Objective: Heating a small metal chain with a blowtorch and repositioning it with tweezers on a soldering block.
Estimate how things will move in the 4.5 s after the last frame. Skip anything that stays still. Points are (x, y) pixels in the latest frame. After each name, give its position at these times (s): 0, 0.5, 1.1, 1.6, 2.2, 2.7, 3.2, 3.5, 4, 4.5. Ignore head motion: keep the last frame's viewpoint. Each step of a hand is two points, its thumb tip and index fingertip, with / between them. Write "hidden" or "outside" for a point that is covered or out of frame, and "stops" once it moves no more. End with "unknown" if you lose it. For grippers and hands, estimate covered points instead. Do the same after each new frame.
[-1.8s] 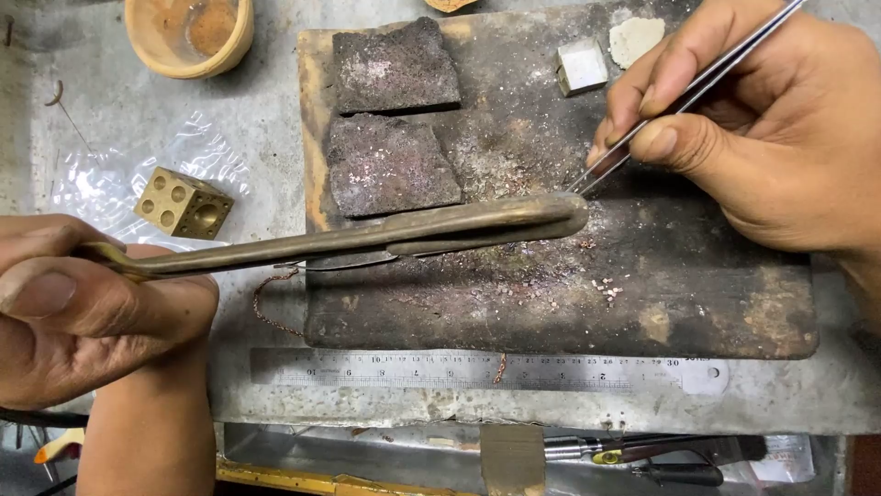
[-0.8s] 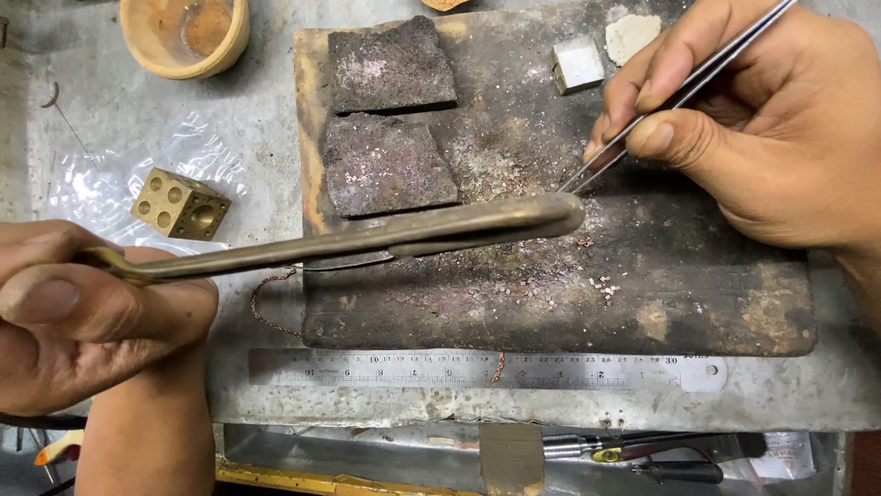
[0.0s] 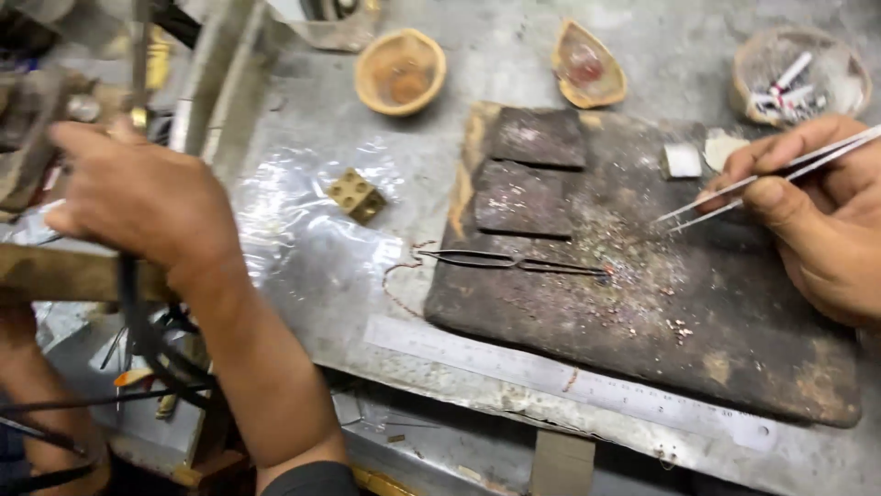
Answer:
brass blowtorch: (139, 76) (229, 154) stops
long steel tweezers: (778, 176) (782, 186) (783, 198) (783, 203) (790, 199) (800, 196) (833, 204) (855, 216) (860, 294) (815, 295)
tiny darkened chain piece: (607, 276) (607, 276) (609, 266) (605, 269) (614, 266) (625, 270) (652, 277) (662, 276) (644, 303) (644, 303)
left hand: (122, 126)/(109, 136) (327, 117)/(302, 115) (478, 259)/(461, 247) (480, 259)/(460, 250) (476, 257)/(460, 251) (473, 254)/(452, 251) stops
right hand: (757, 188)/(775, 166) (736, 205)/(758, 189) (732, 228)/(750, 206) (730, 234)/(758, 211) (740, 227)/(768, 205) (757, 220)/(784, 201) (778, 233)/(811, 211) (799, 241)/(832, 217) (785, 310)/(817, 299) (763, 333)/(783, 294)

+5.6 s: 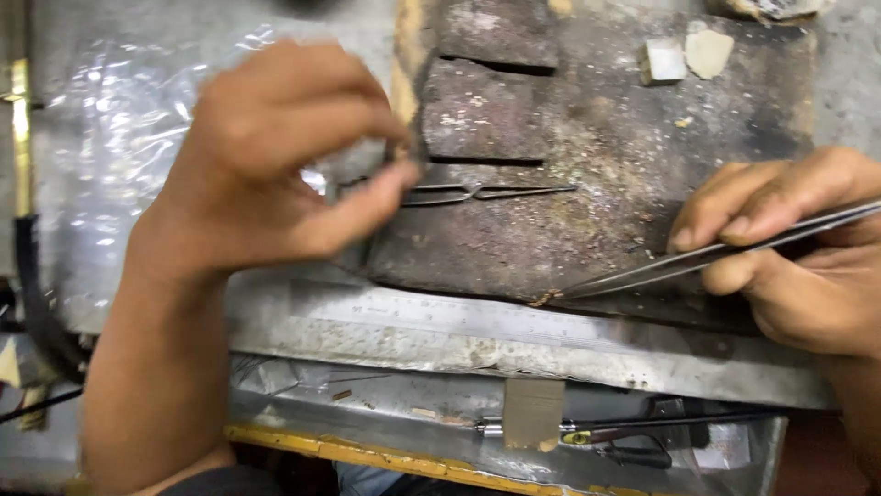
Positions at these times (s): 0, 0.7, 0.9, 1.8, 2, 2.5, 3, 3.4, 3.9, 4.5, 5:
long steel tweezers: (736, 248) (712, 258) (720, 251) (862, 157) (810, 190) (741, 211) (765, 190) (731, 199) (740, 193) (791, 200) (792, 200)
long copper chain: (392, 172) (345, 243) (346, 246) (541, 226) (533, 221) (487, 228) (475, 243) (463, 249) (469, 246) (496, 225) (500, 217)
short copper chain piece: (544, 298) (560, 297) (558, 301) (532, 314) stops
left hand: (403, 155)/(385, 150) (330, 199)/(324, 207) (335, 190)/(327, 195) (543, 220)/(520, 220) (521, 204)/(510, 204) (472, 235)/(425, 240) (453, 231)/(428, 241) (443, 241)/(405, 243) (452, 197)/(413, 195) (429, 194)/(419, 177) (436, 193)/(424, 191)
right hand: (712, 266)/(753, 232) (716, 251)/(718, 237) (728, 250)/(728, 229) (788, 173)/(845, 145) (707, 213)/(763, 184) (641, 250)/(692, 209) (689, 211)/(743, 180) (649, 236)/(699, 194) (651, 229)/(700, 192) (732, 213)/(803, 187) (731, 211)/(800, 184)

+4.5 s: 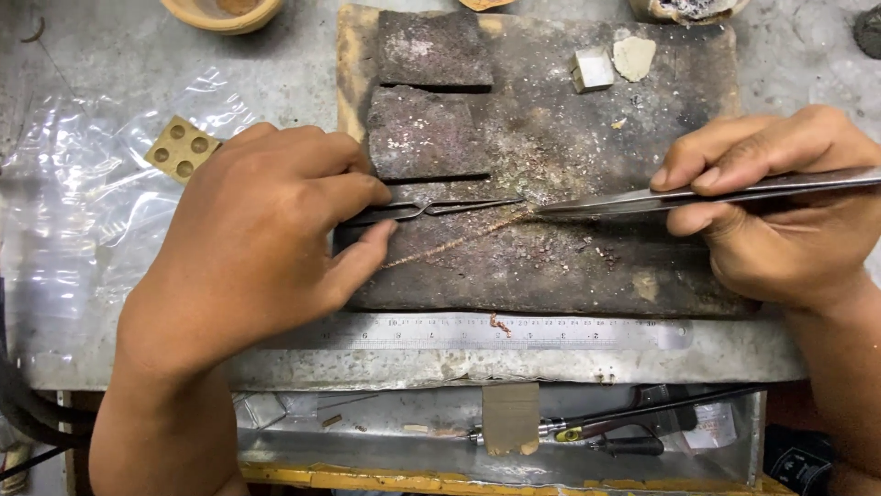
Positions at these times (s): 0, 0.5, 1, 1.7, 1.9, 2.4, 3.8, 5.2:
long steel tweezers: (723, 193) (722, 193) (695, 181) (704, 186) (709, 181) (689, 190) (726, 207) (715, 155)
long copper chain: (447, 245) (451, 237) (426, 247) (411, 267) (408, 289) (409, 285) (459, 281) (463, 279)
left hand: (384, 220)/(373, 205) (390, 220)/(378, 218) (378, 270)/(350, 252) (301, 315)/(320, 323) (326, 361)/(329, 362) (422, 182)/(394, 193) (400, 219)/(396, 212) (398, 213)/(398, 212)
right hand: (673, 210)/(731, 180) (670, 208)/(727, 178) (658, 201)/(710, 159) (630, 212)/(679, 182) (638, 202)/(683, 176) (607, 225)/(657, 186) (654, 222)/(691, 215) (670, 167)/(717, 138)

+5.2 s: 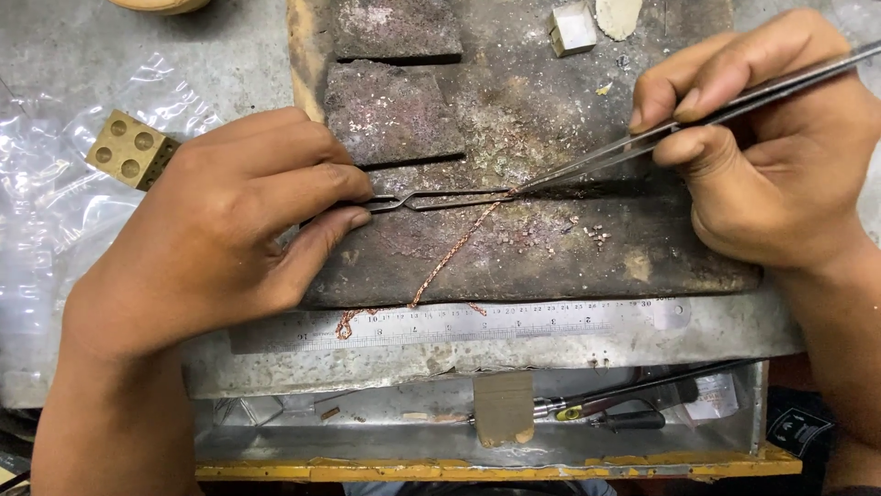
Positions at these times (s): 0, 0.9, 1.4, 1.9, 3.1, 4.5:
long steel tweezers: (709, 117) (695, 117) (693, 119) (690, 131) (696, 122) (704, 123)
left hand: (363, 202)/(363, 201) (345, 194)/(343, 195) (358, 210)/(357, 205) (356, 207)/(359, 205) (360, 205)/(358, 204) (351, 200)/(349, 199)
right hand: (659, 134)/(711, 97) (644, 134)/(705, 89) (643, 128)/(710, 90) (646, 139)/(710, 103) stops

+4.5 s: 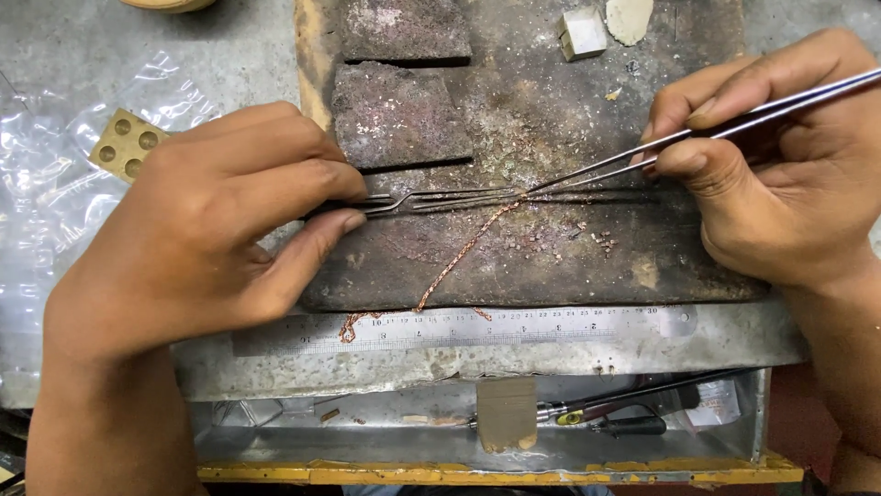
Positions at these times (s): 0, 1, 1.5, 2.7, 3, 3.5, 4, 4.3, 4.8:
long steel tweezers: (716, 131) (712, 135) (711, 139) (708, 128) (701, 130) (709, 129) (718, 162) (725, 174) (724, 165)
dark cross-locking tweezers: (399, 204) (403, 205) (410, 207) (396, 203) (402, 205) (407, 210) (435, 207) stops
long copper chain: (442, 274) (441, 275) (441, 275) (440, 277) (441, 276) (442, 275) (447, 270) (424, 301) (443, 272)
left hand: (357, 204)/(356, 203) (360, 205)/(358, 201) (369, 209)/(370, 207) (358, 202)/(348, 201) (362, 209)/(354, 207) (369, 214)/(366, 212) (469, 303)/(448, 235) (500, 354)/(516, 215) (447, 231)/(432, 186)
right hand: (663, 147)/(733, 102) (662, 146)/(732, 103) (661, 153)/(730, 107) (665, 134)/(724, 96) (654, 141)/(710, 101) (663, 142)/(717, 104) (676, 178)/(733, 140) (681, 188)/(739, 152) (686, 183)/(731, 145)

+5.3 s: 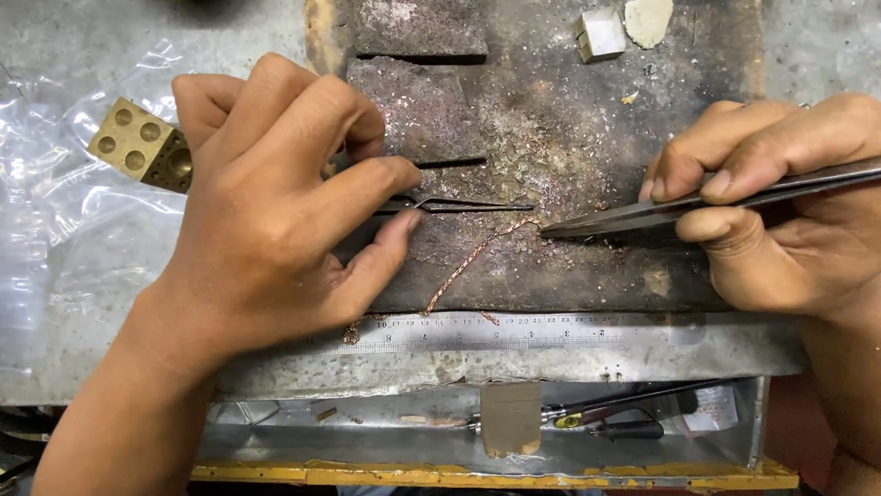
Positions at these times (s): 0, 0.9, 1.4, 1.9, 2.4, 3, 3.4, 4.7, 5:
long steel tweezers: (730, 198) (711, 112) (705, 114) (706, 112) (744, 135) (726, 157) (717, 152) stops
left hand: (418, 195)/(392, 186) (391, 183)/(375, 197) (404, 179)/(383, 193) (405, 179)/(392, 192) (409, 186)/(398, 187) (409, 182)/(394, 188) (409, 182)/(391, 192) (403, 185)/(390, 194) (403, 187)/(392, 191)
right hand: (700, 214)/(742, 180) (694, 114)/(725, 86) (696, 114)/(721, 83) (698, 112)/(721, 85) (757, 129)/(781, 98) (720, 162)/(764, 136) (726, 144)/(768, 119) (712, 155)/(764, 133) (714, 157)/(759, 127)

